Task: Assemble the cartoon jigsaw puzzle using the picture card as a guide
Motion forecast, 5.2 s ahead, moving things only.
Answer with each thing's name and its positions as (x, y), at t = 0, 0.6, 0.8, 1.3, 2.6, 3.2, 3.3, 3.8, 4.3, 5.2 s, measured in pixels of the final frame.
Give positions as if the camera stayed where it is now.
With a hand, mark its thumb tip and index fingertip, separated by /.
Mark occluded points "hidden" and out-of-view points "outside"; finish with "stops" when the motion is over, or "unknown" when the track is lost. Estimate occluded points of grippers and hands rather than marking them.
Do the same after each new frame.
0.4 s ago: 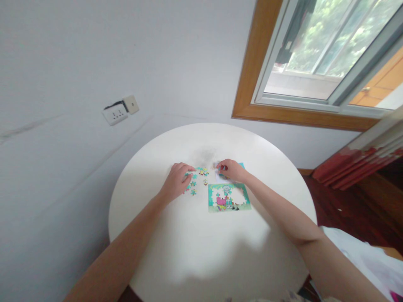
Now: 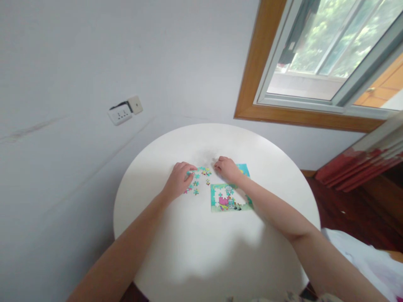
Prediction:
pink and white jigsaw piece: (222, 170) (226, 171) (229, 177) (223, 192) (225, 195) (228, 188) (224, 190) stops
left hand: (191, 174)/(196, 171) (197, 176)/(202, 174) (208, 186)/(213, 185) (218, 203)/(220, 197) stops
right hand: (216, 167)/(216, 170) (224, 169)/(222, 170) (230, 178)/(227, 179) (224, 193)/(222, 194) (228, 198)/(225, 195) (227, 189)/(227, 190) (226, 190)/(225, 191) (227, 189)/(225, 191) (225, 190)/(224, 192) (229, 191)/(226, 192)

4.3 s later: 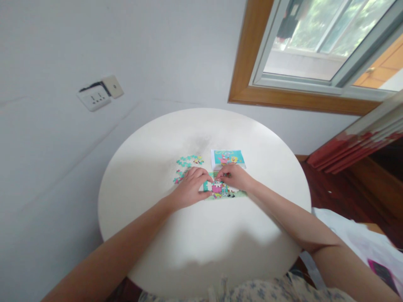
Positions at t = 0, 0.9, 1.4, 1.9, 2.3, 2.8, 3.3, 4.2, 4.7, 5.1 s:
pink and white jigsaw piece: (217, 179) (218, 180) (217, 179) (217, 180) (217, 181) (217, 175) (206, 163) stops
teal jigsaw piece with pink patch: (176, 180) (176, 180) (176, 180) (176, 180) (176, 180) (176, 180) (176, 180) (176, 180) (176, 181) (169, 186)
left hand: (211, 193)/(213, 183) (211, 193)/(213, 182) (212, 193)/(212, 183) (211, 193)/(213, 183) (212, 192)/(213, 183) (211, 189)/(213, 182) (166, 150)/(169, 152) stops
right hand: (218, 178)/(216, 180) (222, 179)/(218, 180) (220, 181)/(217, 180) (220, 183)/(216, 180) (221, 183)/(218, 182) (221, 176)/(217, 177) (210, 164)/(207, 165) (177, 183)/(176, 183) (178, 183)/(177, 181) (175, 186)/(172, 186)

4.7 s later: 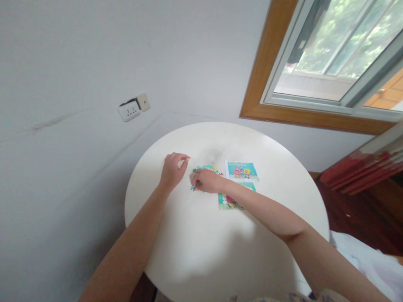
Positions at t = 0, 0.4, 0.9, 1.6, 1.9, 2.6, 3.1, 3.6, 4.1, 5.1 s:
teal jigsaw piece with pink patch: (193, 188) (189, 192) (210, 178) (225, 183) (226, 183) (228, 194) stops
left hand: (187, 159)/(189, 159) (187, 160)/(190, 159) (193, 164)/(195, 163) (224, 189)/(223, 190) (220, 186)/(219, 187) (221, 192)/(221, 194) (215, 180)/(212, 183) (198, 164)/(195, 168) (218, 196)/(215, 194) (190, 163)/(193, 161)
right hand: (195, 189)/(194, 187) (193, 193)/(190, 192) (211, 181)/(209, 179) (228, 185)/(228, 186) (232, 184)/(230, 186) (234, 195)/(230, 197) (234, 194)/(228, 195) (230, 196)/(223, 197) (230, 198)/(222, 195) (234, 193)/(226, 197)

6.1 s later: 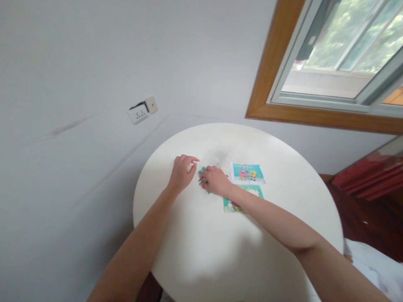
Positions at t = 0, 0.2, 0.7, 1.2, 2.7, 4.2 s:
pink and teal jigsaw piece: (203, 184) (203, 183) (205, 183) (206, 181) (235, 195) (235, 194)
left hand: (194, 164)/(198, 162) (195, 164)/(198, 161) (195, 164)/(199, 162) (196, 164)/(199, 162) (225, 196)/(234, 199) (225, 196)/(235, 198)
right hand: (202, 184)/(201, 179) (203, 181)/(201, 181) (205, 182)/(204, 181) (207, 188)/(206, 185) (240, 193)/(239, 196) (241, 193)/(239, 195)

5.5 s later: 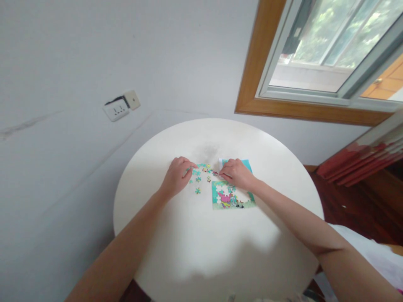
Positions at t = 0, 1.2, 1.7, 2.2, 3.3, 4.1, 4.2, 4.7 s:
teal and green jigsaw piece: (198, 190) (198, 190) (198, 190) (198, 190) (196, 193) (201, 194) (202, 194) (199, 198)
right hand: (220, 176)/(220, 177) (209, 183)/(209, 175) (210, 182)/(210, 177) (207, 183)/(205, 181) (199, 195)/(195, 192) (201, 195)/(199, 190) (203, 198)/(203, 193) (202, 200)/(200, 199)

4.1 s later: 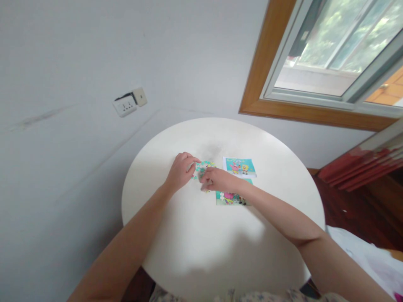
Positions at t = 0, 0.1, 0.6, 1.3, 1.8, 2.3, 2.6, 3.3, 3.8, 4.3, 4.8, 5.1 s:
teal and green jigsaw piece: (205, 190) (206, 190) (203, 194) (200, 195) (242, 185) (237, 187) (238, 185) (237, 189) stops
left hand: (194, 164)/(200, 163) (194, 164)/(201, 163) (194, 164)/(201, 163) (195, 164)/(201, 163) (203, 170)/(209, 170) (202, 169)/(207, 169) (202, 168)/(207, 169) (200, 168)/(206, 168) (197, 165)/(202, 165) stops
right hand: (205, 191)/(203, 186) (207, 193)/(207, 189) (206, 195)/(204, 194) (204, 195)/(201, 195) (243, 186)/(240, 187) (239, 189)/(237, 187) (241, 185)/(238, 185) (243, 192)/(237, 192) (243, 192)/(238, 190) (243, 189)/(239, 191) (242, 173)/(236, 174) (225, 169)/(219, 172)

